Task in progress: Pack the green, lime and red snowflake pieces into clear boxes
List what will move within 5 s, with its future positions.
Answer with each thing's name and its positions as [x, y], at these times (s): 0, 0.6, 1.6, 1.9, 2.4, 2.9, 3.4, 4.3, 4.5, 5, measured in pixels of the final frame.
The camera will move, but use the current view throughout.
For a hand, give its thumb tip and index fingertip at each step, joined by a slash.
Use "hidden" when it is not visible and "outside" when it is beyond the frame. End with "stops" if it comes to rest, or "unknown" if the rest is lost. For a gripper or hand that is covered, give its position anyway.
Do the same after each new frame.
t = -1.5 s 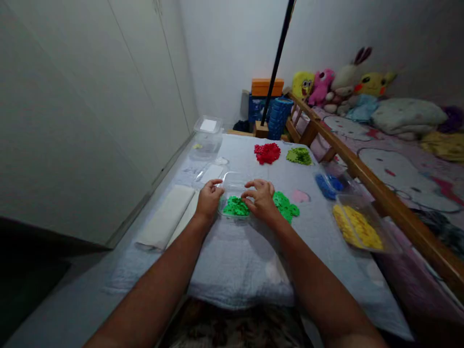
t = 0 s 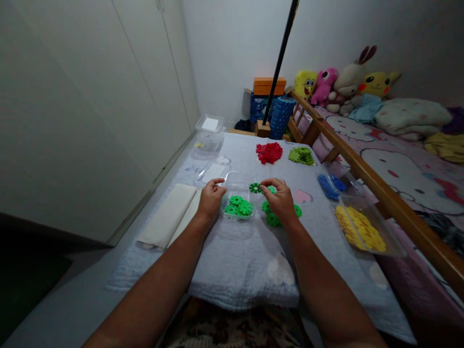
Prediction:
green snowflake piece: [254, 188] [238, 199] [237, 199] hidden hidden hidden hidden hidden hidden hidden
green snowflake piece: hidden hidden [267, 190] [263, 183] [243, 200] hidden hidden hidden hidden hidden
green snowflake piece: hidden hidden hidden hidden hidden [265, 188] [264, 188] [240, 195] [240, 197] hidden
right hand: [261, 187]/[259, 188] [244, 199]/[238, 199] [273, 189]/[271, 188] [269, 184]/[266, 184] [247, 197]/[244, 198] [271, 184]/[266, 182] [264, 192]/[264, 190] [246, 194]/[242, 195] [245, 196]/[240, 197] [276, 182]/[270, 180]

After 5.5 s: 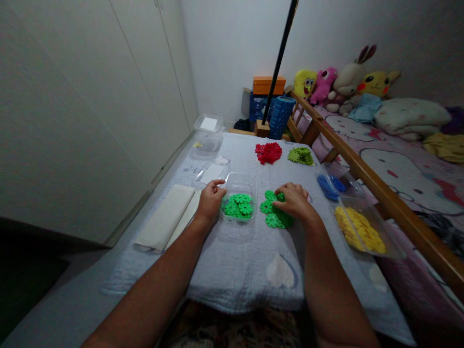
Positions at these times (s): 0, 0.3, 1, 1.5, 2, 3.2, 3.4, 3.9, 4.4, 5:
green snowflake piece: [279, 197] [280, 197] [246, 196] [243, 199] hidden hidden hidden hidden hidden hidden
green snowflake piece: hidden hidden hidden hidden [270, 196] [246, 194] [241, 198] [239, 200] hidden hidden
right hand: [275, 202]/[274, 197] [276, 200]/[275, 197] [248, 192]/[246, 194] [248, 197]/[245, 198] [265, 198]/[264, 195] [250, 192]/[248, 194] [244, 194]/[243, 197] [250, 192]/[247, 194] [274, 196]/[274, 194] [276, 192]/[273, 193]

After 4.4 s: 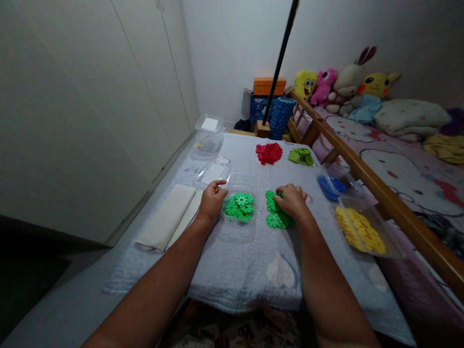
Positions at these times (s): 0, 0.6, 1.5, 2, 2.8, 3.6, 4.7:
green snowflake piece: [278, 195] [273, 193] [242, 198] [243, 201] hidden hidden hidden
green snowflake piece: hidden hidden hidden hidden [270, 196] [270, 202] [243, 198]
right hand: [275, 196]/[275, 194] [276, 192]/[274, 193] [246, 196]/[243, 197] [248, 197]/[245, 200] [270, 199]/[270, 195] [266, 209]/[265, 203] [247, 195]/[245, 197]

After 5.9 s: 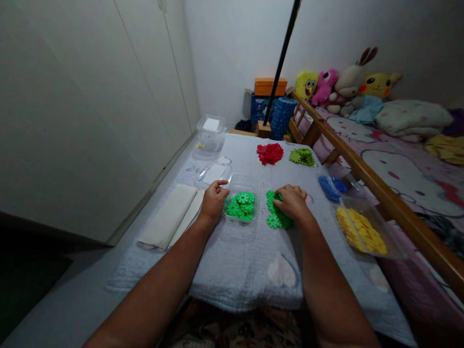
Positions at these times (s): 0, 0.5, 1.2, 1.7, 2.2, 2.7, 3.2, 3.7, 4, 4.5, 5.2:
green snowflake piece: [278, 197] [277, 198] [276, 200] [276, 196] [251, 190] [243, 195] [241, 195] [238, 191] hidden hidden hidden
green snowflake piece: hidden hidden hidden hidden hidden hidden hidden hidden hidden [284, 199] [256, 190]
right hand: [276, 200]/[274, 196] [273, 202]/[273, 201] [271, 207]/[272, 201] [270, 198]/[271, 199] [256, 190]/[257, 195] [247, 196]/[244, 196] [245, 197]/[241, 196] [266, 187]/[259, 184] [283, 194]/[281, 192] [283, 202]/[283, 198] [262, 190]/[262, 192]

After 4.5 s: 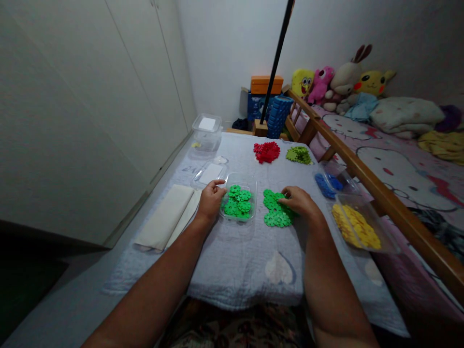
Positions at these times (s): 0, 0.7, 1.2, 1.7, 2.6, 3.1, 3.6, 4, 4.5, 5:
green snowflake piece: [281, 197] [253, 189] [244, 193] hidden hidden hidden hidden hidden hidden hidden
green snowflake piece: hidden hidden hidden hidden [276, 196] [249, 191] [246, 193] hidden hidden hidden
green snowflake piece: hidden hidden hidden hidden hidden hidden hidden hidden [281, 200] [254, 192]
right hand: [280, 200]/[280, 196] [258, 188]/[258, 191] [248, 190]/[245, 192] [274, 186]/[271, 183] [280, 198]/[280, 197] [254, 191]/[254, 193] [253, 193]/[249, 192] [282, 188]/[281, 191] [283, 205]/[281, 201] [258, 192]/[257, 192]

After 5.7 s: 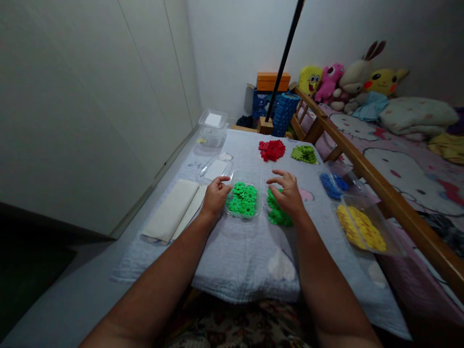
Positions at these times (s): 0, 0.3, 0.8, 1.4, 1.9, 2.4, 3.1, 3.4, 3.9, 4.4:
green snowflake piece: hidden [286, 193] [281, 194] [245, 203] hidden hidden hidden hidden hidden hidden
green snowflake piece: hidden hidden hidden hidden hidden [275, 191] [275, 191] [277, 191] [265, 183] [243, 199]
right hand: [270, 187]/[265, 185] [285, 193]/[281, 188] [284, 192]/[285, 192] [244, 203]/[241, 202] [254, 194]/[249, 193] [274, 191]/[275, 188] [277, 193]/[278, 192] [280, 193]/[280, 190] [271, 182]/[271, 183] [247, 197]/[244, 196]

